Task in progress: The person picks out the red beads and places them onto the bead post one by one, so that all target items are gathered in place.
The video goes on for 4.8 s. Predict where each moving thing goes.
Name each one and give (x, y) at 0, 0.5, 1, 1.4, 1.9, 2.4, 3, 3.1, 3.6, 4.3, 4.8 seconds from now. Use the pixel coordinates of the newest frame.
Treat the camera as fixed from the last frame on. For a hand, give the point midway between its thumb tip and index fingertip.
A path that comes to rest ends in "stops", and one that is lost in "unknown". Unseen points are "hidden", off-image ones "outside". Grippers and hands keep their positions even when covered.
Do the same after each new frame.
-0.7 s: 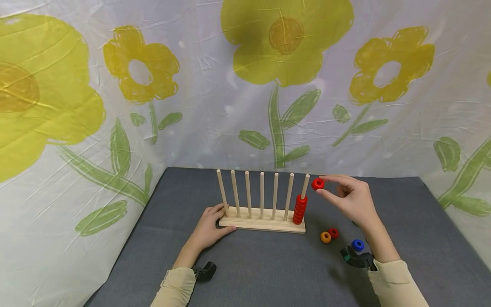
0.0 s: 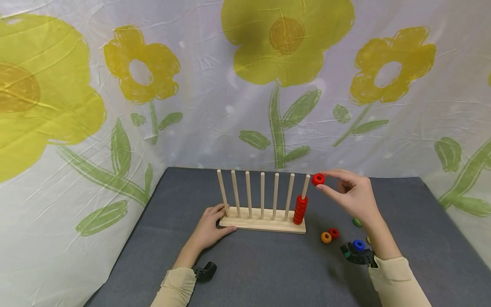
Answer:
red wooden bead: (318, 179) (318, 176) (314, 174) (311, 175) (309, 174) (308, 177) (308, 178) (308, 178) (303, 195) stops
right hand: (313, 182) (313, 178) (309, 176) (305, 176) (303, 176) (302, 178) (301, 180) (301, 180) (302, 179) (313, 188) (325, 202)

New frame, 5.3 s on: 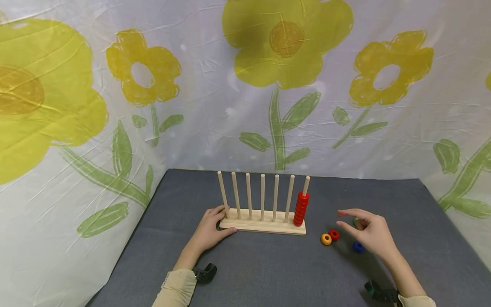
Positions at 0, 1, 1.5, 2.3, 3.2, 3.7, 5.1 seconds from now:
red wooden bead: (334, 235) (334, 235) (334, 234) (334, 231) (337, 227) (337, 225) (332, 212)
right hand: (329, 218) (325, 231) (325, 232) (326, 232) (327, 228) (328, 225) (323, 212)

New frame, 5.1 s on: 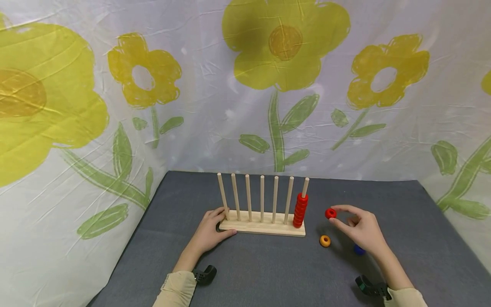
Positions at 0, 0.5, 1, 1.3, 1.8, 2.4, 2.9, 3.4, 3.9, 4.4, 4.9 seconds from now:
red wooden bead: (331, 213) (328, 210) (324, 207) (322, 205) (319, 198) (318, 191) (317, 188) (317, 186) (318, 184) (317, 182) (316, 180)
right hand: (322, 214) (320, 210) (317, 208) (315, 205) (312, 199) (312, 192) (311, 190) (311, 187) (311, 185) stops

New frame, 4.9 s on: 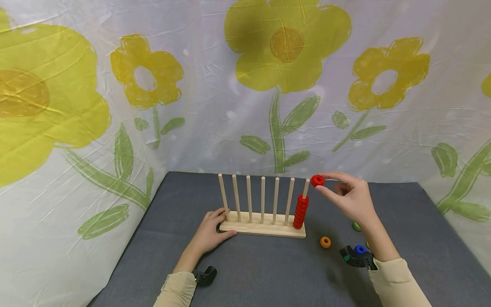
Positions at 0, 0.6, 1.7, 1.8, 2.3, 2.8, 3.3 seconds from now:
red wooden bead: (317, 181) (314, 179) (309, 178) (309, 179) (308, 181) (304, 193) (304, 193)

